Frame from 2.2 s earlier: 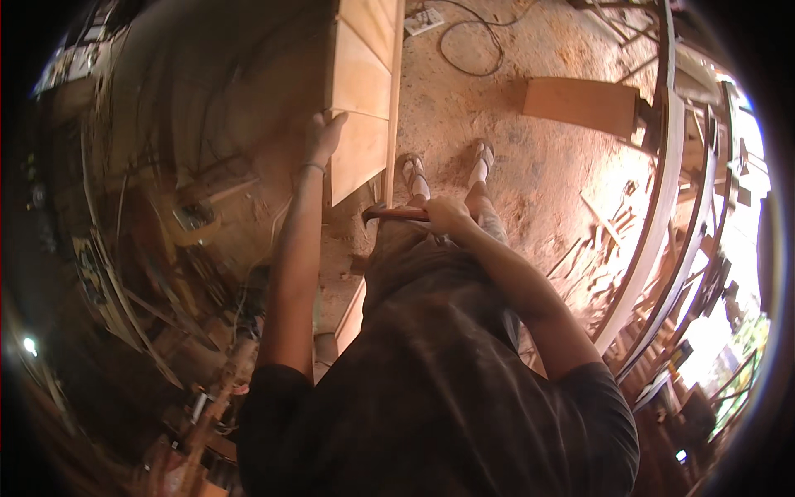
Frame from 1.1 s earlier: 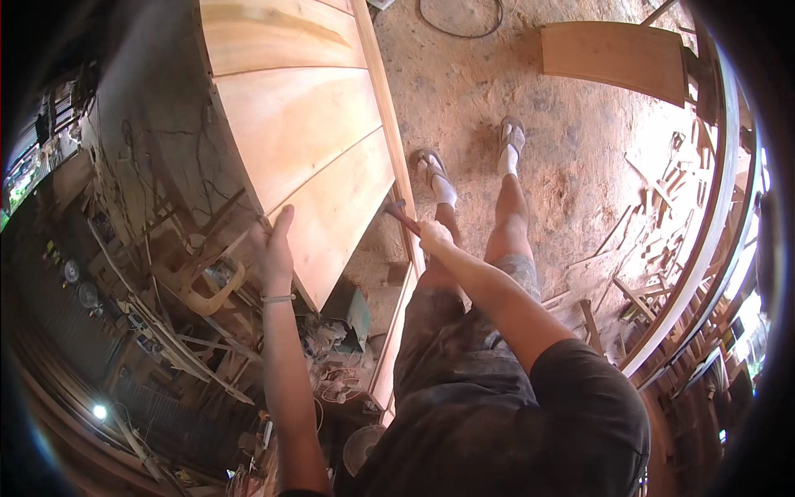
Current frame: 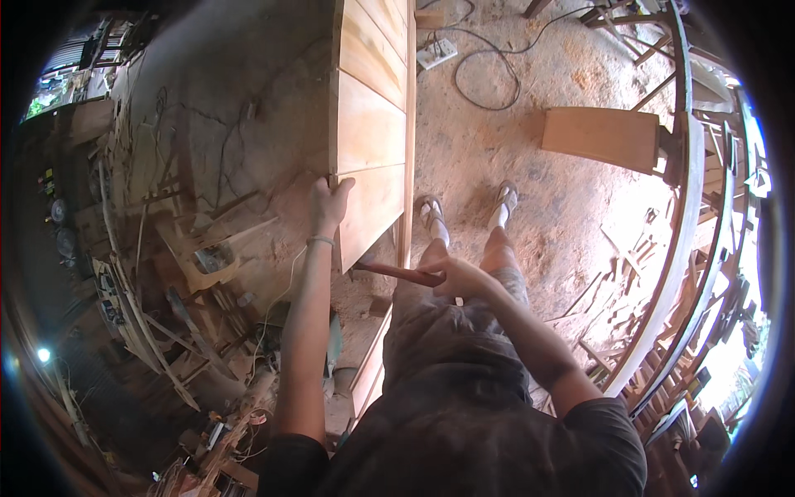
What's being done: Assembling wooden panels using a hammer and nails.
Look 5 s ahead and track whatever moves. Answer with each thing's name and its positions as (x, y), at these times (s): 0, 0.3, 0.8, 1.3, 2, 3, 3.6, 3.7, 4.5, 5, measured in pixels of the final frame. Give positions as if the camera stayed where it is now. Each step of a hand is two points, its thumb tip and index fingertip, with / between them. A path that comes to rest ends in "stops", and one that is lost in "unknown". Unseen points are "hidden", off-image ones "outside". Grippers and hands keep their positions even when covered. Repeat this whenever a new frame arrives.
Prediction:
claw hammer with reddish handle: (395, 272) (478, 273) (680, 248) (694, 240) (694, 240) hidden hidden hidden hidden hidden
light wooden board: (601, 135) (601, 135) (601, 135) (601, 135) (595, 136) (415, 324) (360, 319) (358, 311) (352, 296) (351, 293)
left hand: (351, 179)/(344, 185) (348, 170)/(334, 182) (354, 195)/(326, 178) (520, 273)/(508, 264) (524, 334)/(512, 331) (401, 376)/(360, 369) (345, 368)/(338, 361) (342, 357)/(335, 351) (345, 334)/(337, 332) (345, 337)/(338, 333)
right hand: (440, 292)/(422, 273) (501, 303)/(493, 278) (662, 268)/(673, 264) (655, 214)/(660, 210) (615, 155)/(621, 164) (450, 342)/(454, 322) (338, 344)/(325, 334) (334, 331)/(322, 321) (331, 302)/(322, 292) (334, 297)/(327, 291)

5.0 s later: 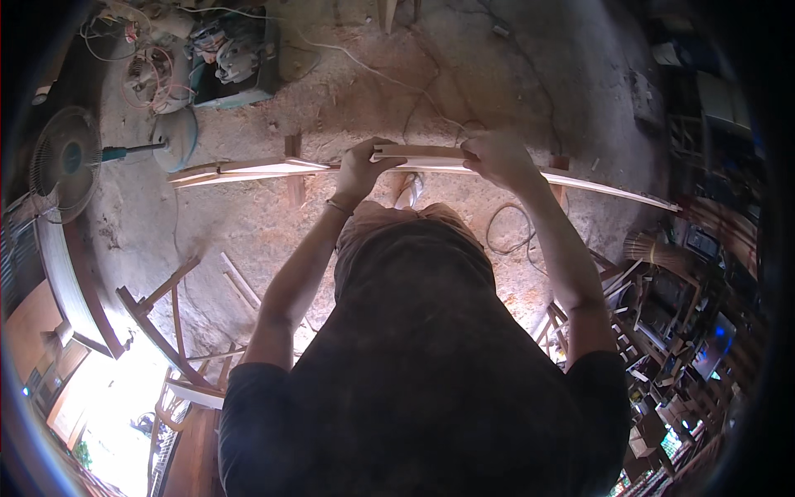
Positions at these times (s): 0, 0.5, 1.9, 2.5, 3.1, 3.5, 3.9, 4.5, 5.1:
claw hammer with reddish handle: hidden hidden (435, 406) (437, 407) (464, 334) (519, 223) (516, 205) (480, 207) (461, 195)
light wooden board: (420, 155) (420, 155) (433, 184) (434, 190) (419, 167) stops
left hand: (401, 161)/(392, 147) (405, 158)/(393, 140) (426, 155)/(435, 118) (399, 165)/(426, 119) (411, 150)/(419, 115) (428, 157)/(412, 145) (425, 160)/(408, 153) stops
right hand: (469, 164)/(476, 159) (462, 162)/(468, 155) (410, 397)/(408, 404) (428, 395)/(422, 398) (436, 342)/(436, 345) (473, 252)/(475, 258) (470, 235)/(472, 241) (453, 242)/(457, 243) (450, 237)/(456, 239)

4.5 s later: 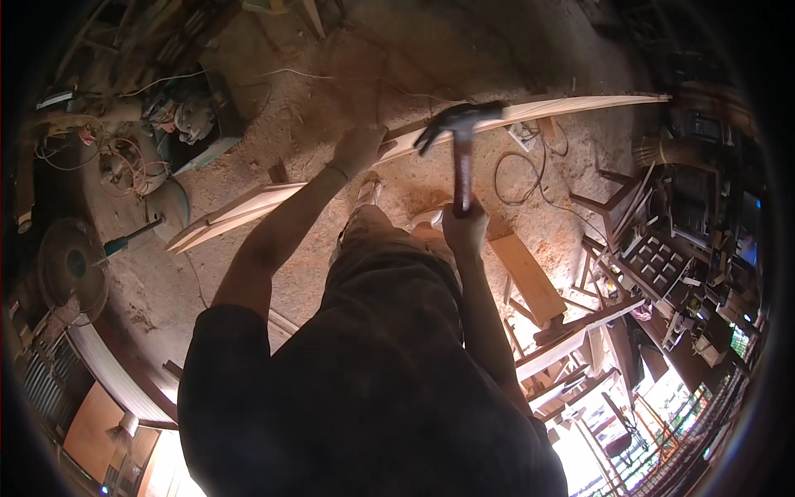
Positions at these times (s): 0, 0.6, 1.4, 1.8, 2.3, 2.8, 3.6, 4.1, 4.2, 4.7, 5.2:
claw hammer with reddish handle: (462, 162) (441, 158) (443, 206) (412, 232) (350, 191) (342, 204) (350, 238) (456, 346) (467, 363) (483, 382) hidden
light wooden board: (395, 145) (396, 144) (402, 141) (382, 146) (372, 147) (380, 146) stops
left hand: (395, 143)/(381, 136) (395, 142)/(382, 136) (394, 144)/(381, 134) (426, 131)/(410, 126) (401, 116)/(388, 116) (414, 120)/(399, 115) (421, 119)/(404, 113) (412, 109)/(405, 96) (405, 105)/(399, 92) (412, 239)/(411, 217) (427, 310)/(414, 302)
right hand: (451, 207)/(456, 206) (448, 204)/(455, 203) (441, 249)/(445, 249) (409, 257)/(410, 258) (347, 215)/(346, 219) (346, 224)/(345, 220) (350, 274)/(354, 257) (439, 346)/(446, 350) (454, 359)/(458, 363) (479, 382)/(482, 384) (531, 303)/(523, 304)

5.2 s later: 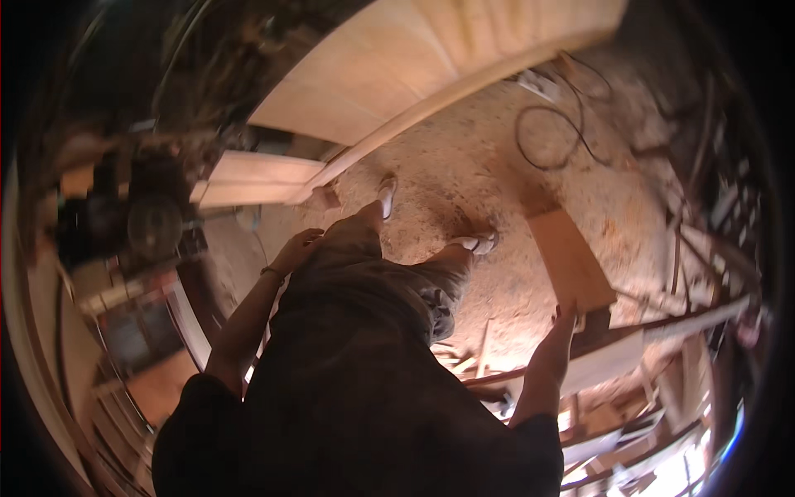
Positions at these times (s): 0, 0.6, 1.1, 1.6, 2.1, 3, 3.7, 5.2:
orange-brown wooden board: (570, 258) (510, 216) (323, 185) (299, 163) (334, 142) (347, 132) (253, 135) (246, 135)
pale wooden board with grooved edge: (267, 168) (267, 168) (250, 171) (261, 170) (255, 173) (250, 167) stops
left hand: (321, 240)/(323, 237) (337, 251)/(340, 240) (254, 163)/(246, 156) (249, 150)/(248, 147) (251, 150)/(249, 148) (228, 151)/(232, 154) (228, 152)/(232, 155) (258, 163)/(252, 145)
right hand: (576, 296)/(570, 301) (504, 231)/(520, 230) (333, 197)/(351, 190) (297, 169)/(312, 173) (340, 143)/(357, 146) (348, 125)/(358, 131) (235, 156)/(237, 152) (235, 132)/(238, 124)

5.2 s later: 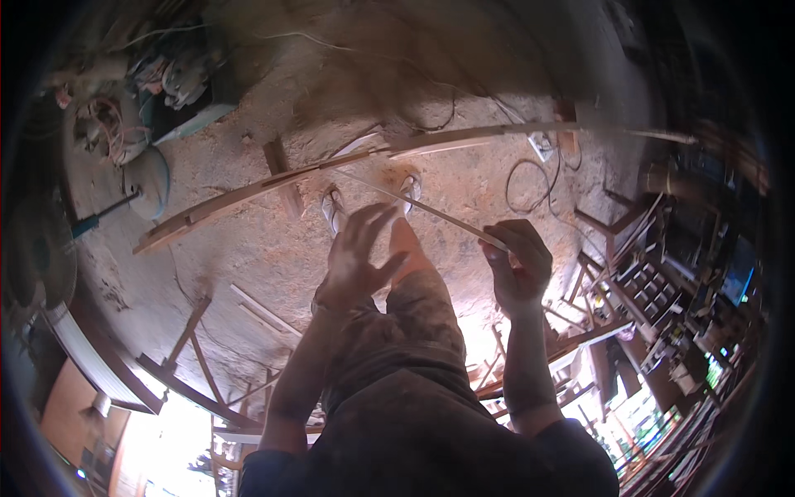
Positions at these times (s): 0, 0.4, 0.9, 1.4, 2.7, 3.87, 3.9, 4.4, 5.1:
orange-brown wooden board: (429, 211) (488, 190) (498, 142) (438, 182) (495, 143) stops
pale wooden board with grooved edge: (292, 178) (292, 178) (292, 178) (292, 178) (292, 178) (327, 170) (329, 169) (377, 156) (325, 175)
left hand: (399, 247)/(393, 210) (423, 177)/(401, 169) (431, 150)/(391, 152) (430, 203)/(409, 197) (358, 268)/(380, 221) (343, 184)/(393, 142) (344, 182)/(390, 143) (342, 179)/(379, 146) (256, 184)/(246, 157)
right hand: (480, 244)/(489, 229) (520, 189)/(517, 187) (514, 139)/(518, 134) (473, 181)/(464, 181) (387, 285)/(385, 281) (417, 147)/(405, 129) (417, 147)/(405, 129) (415, 152)/(413, 129) (340, 182)/(333, 163)

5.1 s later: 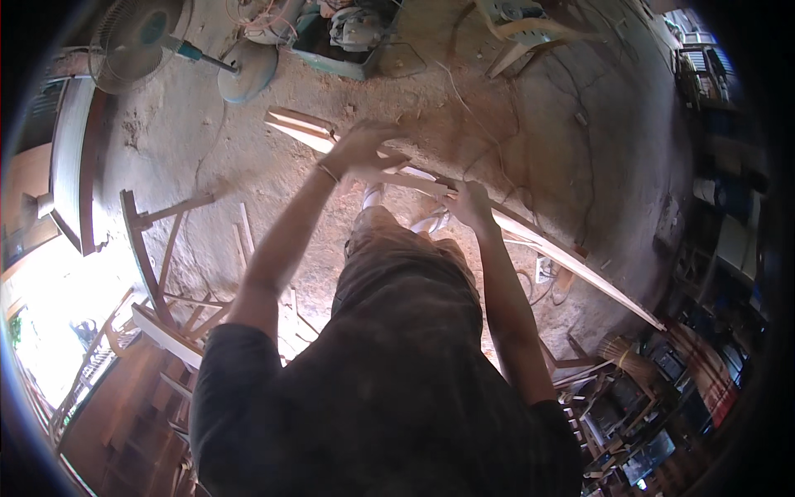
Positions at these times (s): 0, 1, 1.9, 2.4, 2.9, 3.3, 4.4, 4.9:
pale wooden board with grooved edge: (414, 183) (531, 176) (653, 185) (666, 179) (674, 179) (655, 174) (605, 217) (610, 190)
left hand: (401, 154)/(403, 133) (443, 165)/(450, 148) (556, 168)/(557, 142) (580, 171)/(586, 138) (578, 162)/(604, 132) (560, 177)/(560, 156) (421, 185)/(434, 148) (399, 170)/(409, 156)
right hand: (437, 195)/(440, 180) (584, 237)/(596, 215) (707, 338)/(742, 299) (725, 337)/(750, 296) (731, 337)/(754, 295) (718, 335)/(749, 286) (741, 253)/(754, 245) unknown

